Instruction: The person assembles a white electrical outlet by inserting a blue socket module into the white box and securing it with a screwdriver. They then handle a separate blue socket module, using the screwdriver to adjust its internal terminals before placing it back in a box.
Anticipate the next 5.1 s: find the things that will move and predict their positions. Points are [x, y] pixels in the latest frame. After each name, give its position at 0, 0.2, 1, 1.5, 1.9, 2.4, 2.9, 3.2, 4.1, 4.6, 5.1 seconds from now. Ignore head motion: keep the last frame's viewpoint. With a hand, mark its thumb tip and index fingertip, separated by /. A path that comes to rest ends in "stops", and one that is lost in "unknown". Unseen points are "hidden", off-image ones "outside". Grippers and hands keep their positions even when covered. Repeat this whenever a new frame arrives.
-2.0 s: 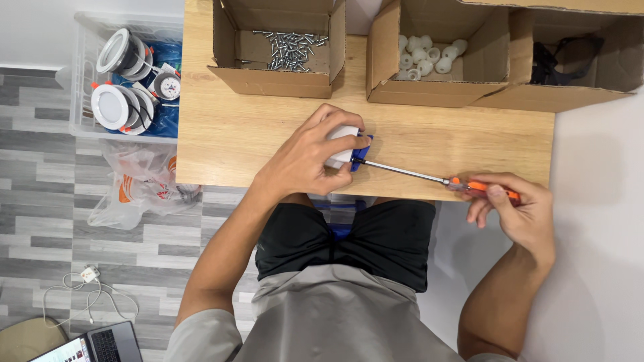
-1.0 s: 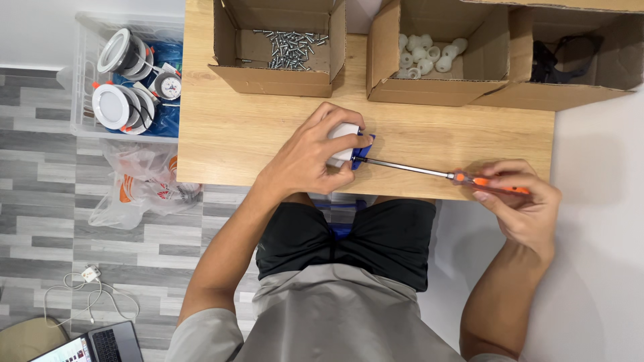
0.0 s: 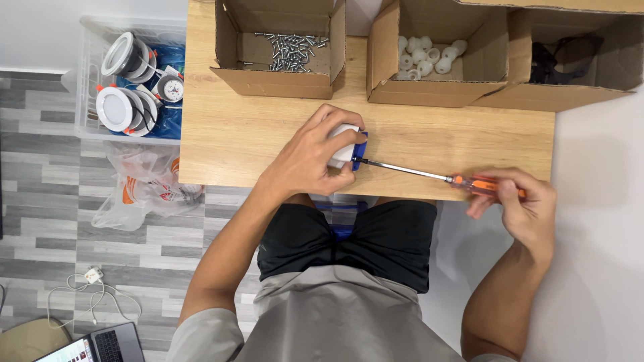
orange-handled screwdriver: [448, 179] [449, 180] [449, 182] [454, 178] [453, 178] [465, 164] [463, 132] [464, 132] [472, 136] [470, 153] [473, 159]
white outlet box: [342, 146] [342, 146] [342, 145] [342, 145] [342, 147] [341, 155] [337, 144] [337, 144] [345, 135] [356, 139] [356, 141]
blue and black socket module: [360, 150] [359, 151] [359, 150] [360, 149] [359, 150] [359, 155] [360, 149] [360, 149] [366, 137] [377, 140] [379, 141]
small silver screw: [356, 159] [356, 159] [356, 158] [358, 157] [357, 155] [343, 115] [318, 39] hidden hidden hidden hidden
left hand: [345, 161]/[362, 143] [345, 162]/[362, 141] [345, 163]/[362, 141] [346, 164]/[362, 142] [346, 165]/[362, 143] [367, 164]/[376, 139] [315, 56]/[317, 43] [281, 21]/[302, 21] [362, 165]/[357, 118] [380, 158]/[376, 135] [379, 157]/[381, 138]
right hand: [498, 186]/[481, 172] [485, 190]/[483, 181] [487, 191]/[482, 179] [480, 208]/[513, 160] [481, 200]/[494, 200] [493, 190]/[515, 186] [504, 153]/[516, 139] [513, 145]/[517, 134] [536, 138]/[532, 137] [532, 142]/[529, 146] [531, 150]/[532, 155]

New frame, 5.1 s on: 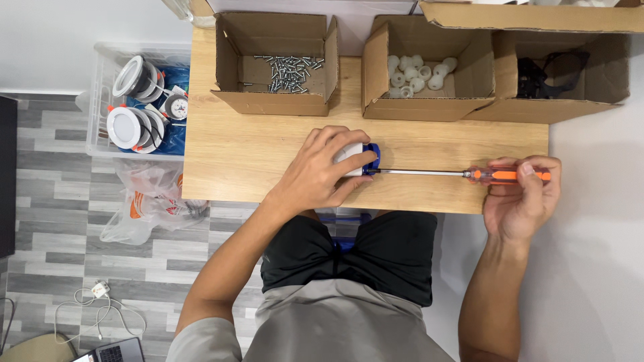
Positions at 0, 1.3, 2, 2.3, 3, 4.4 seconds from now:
orange-handled screwdriver: [466, 174] [458, 182] [456, 176] [456, 178] [458, 183] [457, 184]
right hand: [521, 164]/[523, 170] [522, 169]/[512, 195] [493, 188]/[500, 188] [490, 190]/[499, 164] [488, 202]/[511, 193] [498, 191]/[501, 183]

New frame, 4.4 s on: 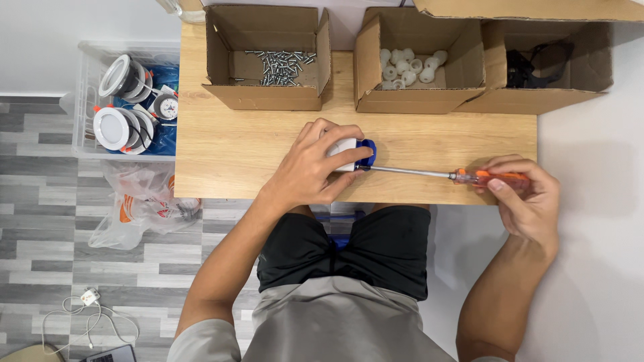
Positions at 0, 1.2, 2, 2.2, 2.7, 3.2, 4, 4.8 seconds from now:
blue and black socket module: [366, 154] [366, 155] [366, 154] [366, 154] [366, 156] [366, 156] [364, 161] [366, 170]
left hand: [357, 166]/[369, 154] [352, 168]/[369, 154] [352, 168]/[369, 156] [352, 168]/[369, 155] [352, 168]/[369, 155] [354, 168]/[369, 155] [365, 169]/[365, 158] [360, 170]/[360, 169]
right hand: [491, 182]/[493, 174] [486, 199]/[494, 165] [484, 192]/[504, 168] [511, 171]/[487, 170] [486, 193]/[511, 180] [492, 194]/[504, 183] [496, 198]/[517, 199] [496, 201]/[519, 203]

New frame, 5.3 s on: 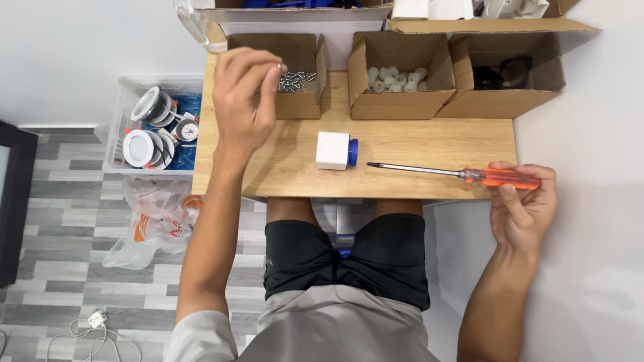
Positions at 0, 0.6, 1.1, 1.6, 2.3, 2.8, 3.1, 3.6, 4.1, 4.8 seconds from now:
orange-handled screwdriver: [458, 174] [474, 167] [457, 163] [442, 171] [435, 175] [433, 184] stops
left hand: [273, 69]/[286, 73] [354, 154]/[350, 120] [362, 172]/[354, 137] [359, 174]/[350, 157] [356, 175]/[353, 164] [351, 174]/[353, 166] stops
right hand: [505, 184]/[519, 172] [531, 170]/[532, 164] [515, 163]/[514, 162] [494, 167]/[496, 165] [484, 169]/[487, 168] [466, 179]/[468, 181] [456, 189]/[464, 192] [465, 184]/[460, 177] [468, 183]/[451, 176] [460, 199]/[462, 172]

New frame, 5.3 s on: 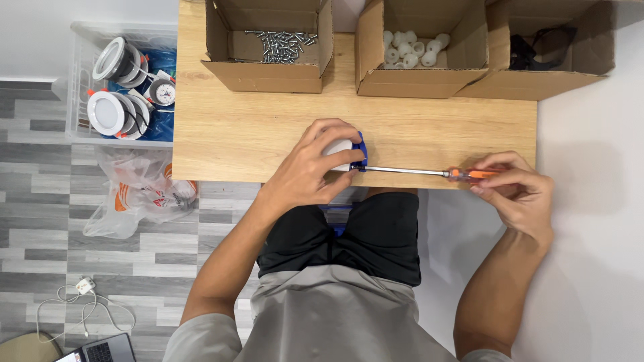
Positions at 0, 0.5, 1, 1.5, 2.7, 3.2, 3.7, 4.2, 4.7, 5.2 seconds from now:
orange-handled screwdriver: [445, 174] [445, 173] [444, 178] [450, 175] [453, 169] [460, 170] [480, 144] [449, 140] [433, 140] [434, 128]
small silver screw: [355, 168] [357, 169] [354, 170] [356, 168] [357, 164] [358, 164] [331, 111] [282, 13] hidden hidden
left hand: [354, 166]/[363, 159] [356, 166]/[362, 159] [345, 172]/[360, 159] [346, 170]/[357, 159] [352, 168]/[359, 164] [356, 163]/[361, 165] [363, 165]/[361, 163] [282, 17]/[274, 27] [292, 46]/[281, 51] [352, 178]/[352, 129]
right hand: [474, 190]/[482, 183] [482, 176]/[481, 172] [482, 172]/[476, 163] [480, 187]/[503, 165] [496, 175]/[505, 168] [506, 174]/[521, 158] [530, 155]/[542, 159] [475, 153]/[491, 148] [457, 158]/[466, 148] [374, 174]/[382, 126]

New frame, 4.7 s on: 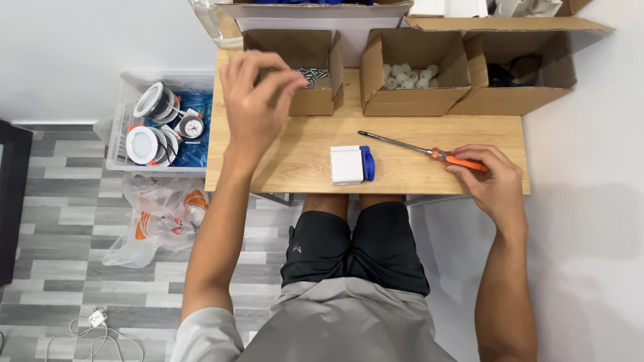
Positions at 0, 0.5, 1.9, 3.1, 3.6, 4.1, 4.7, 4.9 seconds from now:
orange-handled screwdriver: [427, 152] [425, 140] [425, 140] [425, 140] [425, 140] [425, 140] [447, 137] [525, 42]
white outlet box: [346, 165] [349, 162] [333, 154] stops
blue and black socket module: [367, 164] [369, 159] outside outside outside outside outside outside
black rubber gasket: hidden hidden outside [420, 11] [515, 57] hidden hidden hidden
left hand: [307, 76]/[298, 80] [358, 183]/[356, 142] outside outside outside outside outside outside
right hand: [449, 166]/[455, 157] [376, 180]/[381, 139] outside outside [561, 36]/[557, 21] [461, 113]/[466, 92] [458, 157]/[453, 141] [523, 101]/[519, 80]

